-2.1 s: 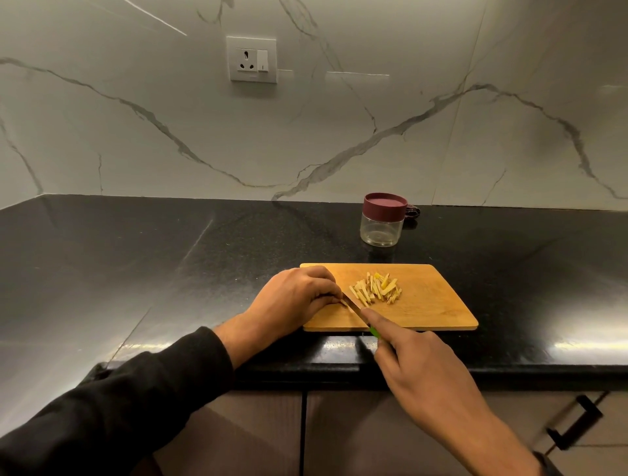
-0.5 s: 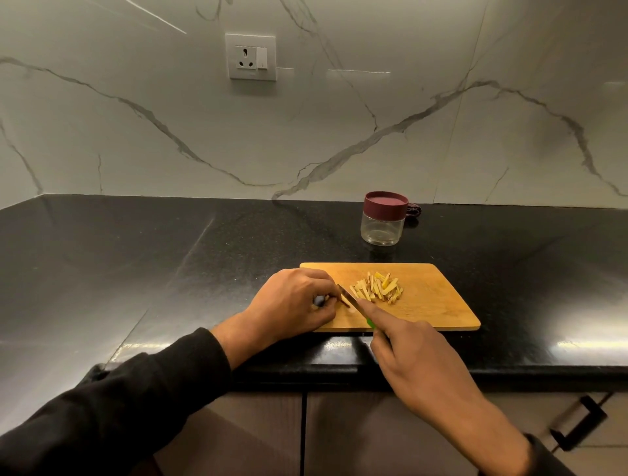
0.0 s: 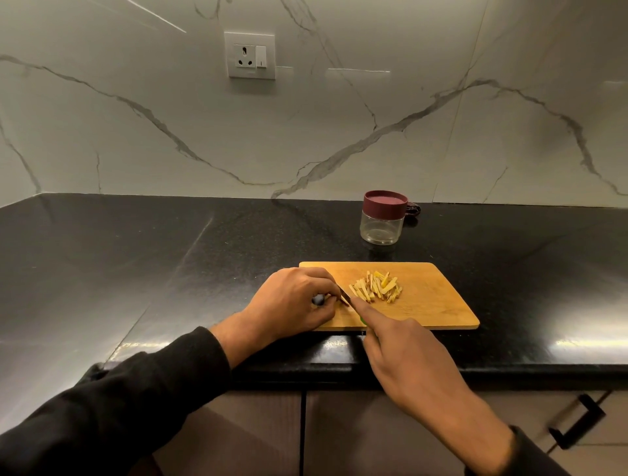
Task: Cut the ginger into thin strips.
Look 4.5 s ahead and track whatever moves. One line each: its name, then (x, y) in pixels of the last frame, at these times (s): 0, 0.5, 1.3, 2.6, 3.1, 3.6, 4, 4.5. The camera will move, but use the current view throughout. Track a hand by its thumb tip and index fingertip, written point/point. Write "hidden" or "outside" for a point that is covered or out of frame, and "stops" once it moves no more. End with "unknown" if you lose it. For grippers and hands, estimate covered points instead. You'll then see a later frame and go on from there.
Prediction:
green-handled knife: (366, 323) (366, 326) (368, 329) (380, 341) (397, 338) (392, 329) (398, 315) (377, 333)
left hand: (338, 297)/(345, 296) (335, 296)/(344, 296) (344, 298)/(348, 297) (343, 296)/(346, 296) (343, 297)/(349, 297) (345, 299)/(359, 278) (343, 300)/(356, 279) (341, 302)/(337, 279)
right hand: (361, 319)/(353, 274) (362, 323)/(353, 277) (363, 326)/(356, 279) (380, 350)/(368, 296) (405, 343)/(388, 290) (391, 333)/(375, 296) (399, 322)/(382, 291) (374, 329)/(363, 280)

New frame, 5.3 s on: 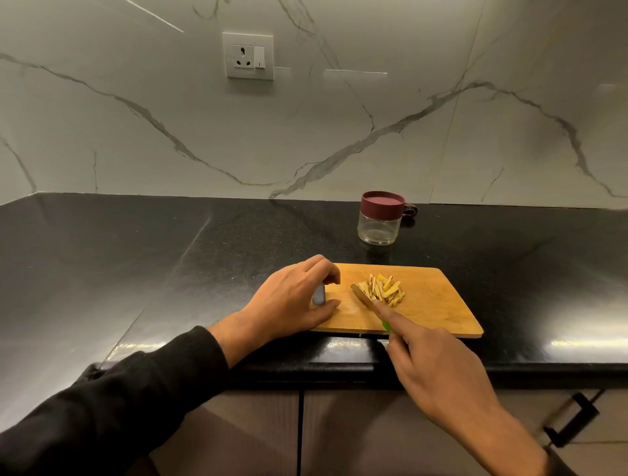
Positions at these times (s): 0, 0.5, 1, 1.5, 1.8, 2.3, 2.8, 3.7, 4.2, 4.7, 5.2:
green-handled knife: (387, 325) (423, 298) (422, 308) (420, 301) (415, 310) (410, 313) (412, 315) (430, 293) (426, 290) (434, 300) (434, 300)
left hand: (338, 303)/(336, 281) (338, 302)/(337, 279) (338, 302)/(337, 280) (339, 299)/(337, 280) (340, 296)/(336, 280) (367, 258)/(375, 244) (373, 275)/(383, 276) (363, 266)/(373, 253) (380, 291)/(372, 264) (368, 303)/(367, 270) (362, 285)/(361, 266)
right hand: (389, 320)/(376, 277) (425, 301)/(415, 259) (423, 305)/(410, 270) (422, 308)/(411, 268) (420, 317)/(400, 281) (419, 323)/(403, 288) (422, 322)/(409, 288) (442, 302)/(436, 268) (434, 292)/(429, 269) (376, 310)/(371, 254) (384, 294)/(369, 257)

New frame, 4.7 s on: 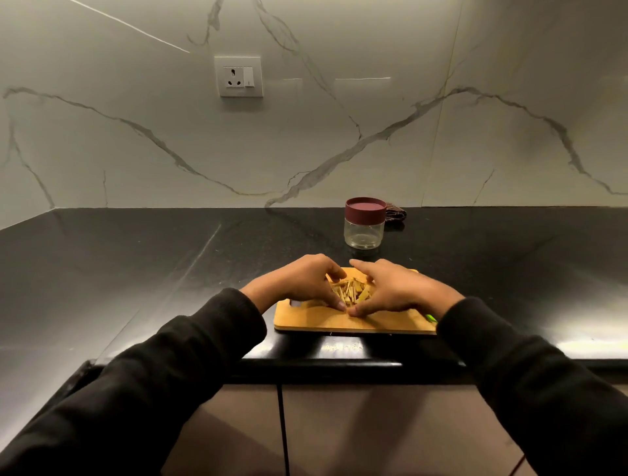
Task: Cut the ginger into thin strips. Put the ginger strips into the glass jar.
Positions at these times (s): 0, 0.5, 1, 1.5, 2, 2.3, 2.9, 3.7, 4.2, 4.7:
clear glass jar: (364, 233) (364, 233) (364, 233) (364, 233) (364, 233) (364, 233) (360, 233) (335, 229) stops
maroon jar lid: (365, 210) (365, 210) (365, 210) (365, 210) (365, 210) (365, 210) (359, 210) (351, 217) stops
left hand: (343, 304)/(346, 273) (339, 287)/(339, 269) (345, 287)/(344, 269) (338, 285)/(341, 269) (338, 264)/(337, 256) (353, 231)/(344, 218) (359, 242)/(345, 211) (340, 247)/(333, 208) stops
right hand: (349, 310)/(349, 258) (358, 295)/(346, 260) (358, 292)/(351, 263) (357, 287)/(349, 253) (368, 260)/(363, 240) (366, 224)/(370, 201) (342, 216)/(362, 194) (335, 219)/(339, 197) (350, 199)/(351, 183) (344, 216)/(345, 195)

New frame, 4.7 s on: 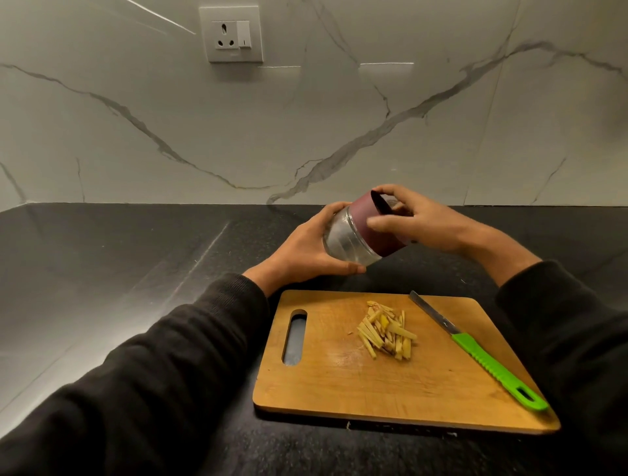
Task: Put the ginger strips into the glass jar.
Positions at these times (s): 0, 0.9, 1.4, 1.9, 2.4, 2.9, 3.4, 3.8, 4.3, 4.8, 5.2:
bunch of ginger strips: (386, 331) (386, 331) (386, 331) (386, 331) (386, 331) (376, 319) (374, 304) (363, 265) (366, 218) (364, 242) (364, 271)
clear glass jar: (352, 237) (351, 236) (344, 238) (342, 242) (345, 243) (350, 231) (336, 232) (331, 244) (359, 252) stops
maroon jar lid: (379, 223) (386, 220) (405, 234) (402, 258) (401, 249) stops
left hand: (359, 266)/(352, 206) (358, 268)/(349, 206) (351, 263)/(334, 212) (348, 264)/(329, 215) (349, 267)/(332, 217) (356, 260)/(337, 204) (349, 260)/(320, 202) (344, 272)/(319, 211) (369, 283)/(346, 215) (367, 291)/(353, 218) (368, 290)/(352, 216)
right hand: (369, 219)/(370, 189) (380, 229)/(377, 174) (401, 243)/(408, 210) (416, 284)/(416, 258) (400, 343)/(353, 288) (368, 341)/(345, 323) (362, 311)/(341, 305) (366, 271)/(346, 263) (354, 223)/(345, 207) (354, 236)/(336, 228) (355, 235)/(337, 226)

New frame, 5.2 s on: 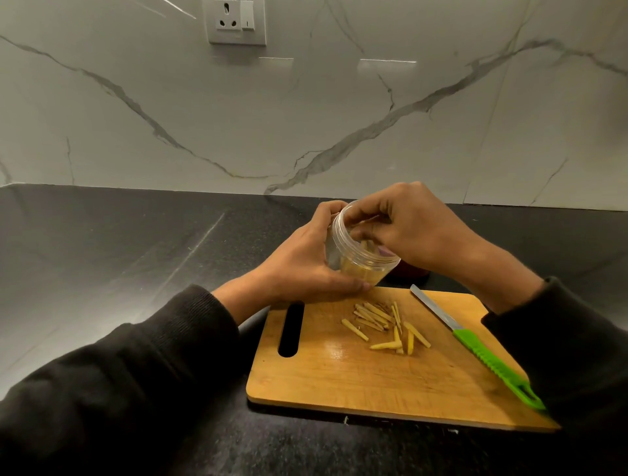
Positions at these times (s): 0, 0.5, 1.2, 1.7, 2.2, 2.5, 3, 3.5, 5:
bunch of ginger strips: (364, 264) (356, 263) (346, 254) (342, 249) (342, 252) (342, 252) (341, 253) (345, 261) (360, 267)
clear glass jar: (362, 246) (352, 241) (344, 231) (338, 228) (339, 231) (338, 230) (339, 232) (339, 237) (361, 249)
left hand: (368, 283)/(354, 207) (360, 273)/(338, 206) (351, 263)/(327, 203) (345, 258)/(321, 200) (346, 259)/(322, 202) (345, 260)/(321, 202) (347, 264)/(324, 203) (351, 271)/(328, 206) (364, 282)/(352, 211)
right hand: (357, 225)/(339, 216) (358, 180)/(374, 195) (376, 326)/(343, 304) (350, 328)/(330, 309) (355, 329)/(335, 316) (358, 328)/(337, 314) (361, 328)/(339, 318) (365, 281)/(343, 270) (370, 198)/(352, 202)

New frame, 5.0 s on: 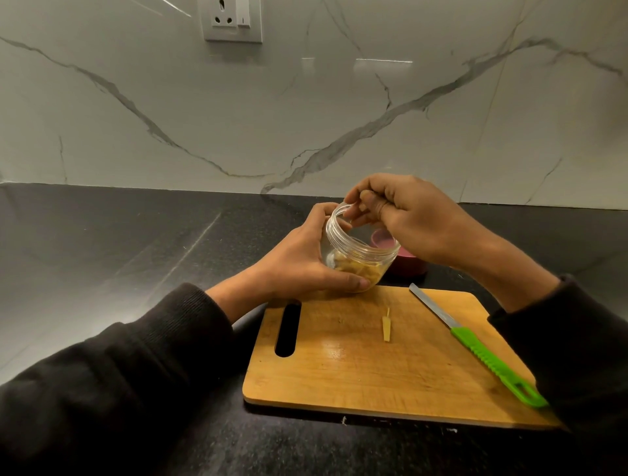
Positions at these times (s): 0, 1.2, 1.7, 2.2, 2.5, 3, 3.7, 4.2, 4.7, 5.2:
bunch of ginger strips: (357, 266) (342, 256) (339, 254) (350, 262) (350, 264) (341, 256) (344, 260) (345, 259) (341, 257) (341, 256)
clear glass jar: (358, 247) (342, 234) (342, 235) (350, 241) (350, 242) (341, 235) (342, 239) (344, 239) (340, 238) (339, 236)
maroon jar lid: (402, 255) (402, 255) (402, 255) (402, 255) (402, 255) (402, 255) (402, 255) (402, 255) (398, 248) (422, 198)
left hand: (361, 280)/(349, 209) (351, 265)/(329, 200) (354, 270)/(330, 202) (355, 272)/(337, 205) (356, 275)/(341, 206) (351, 267)/(328, 201) (353, 271)/(332, 205) (353, 269)/(332, 204) (347, 266)/(326, 204) (348, 264)/(325, 203)
right hand: (367, 196)/(349, 200) (394, 320)/(359, 305) (373, 305)/(364, 300) (362, 203)/(354, 197) (365, 216)/(351, 210) (387, 291)/(374, 284) (366, 235)/(354, 224) (387, 178)/(384, 170) (374, 236)/(385, 206) (417, 166)/(432, 162)

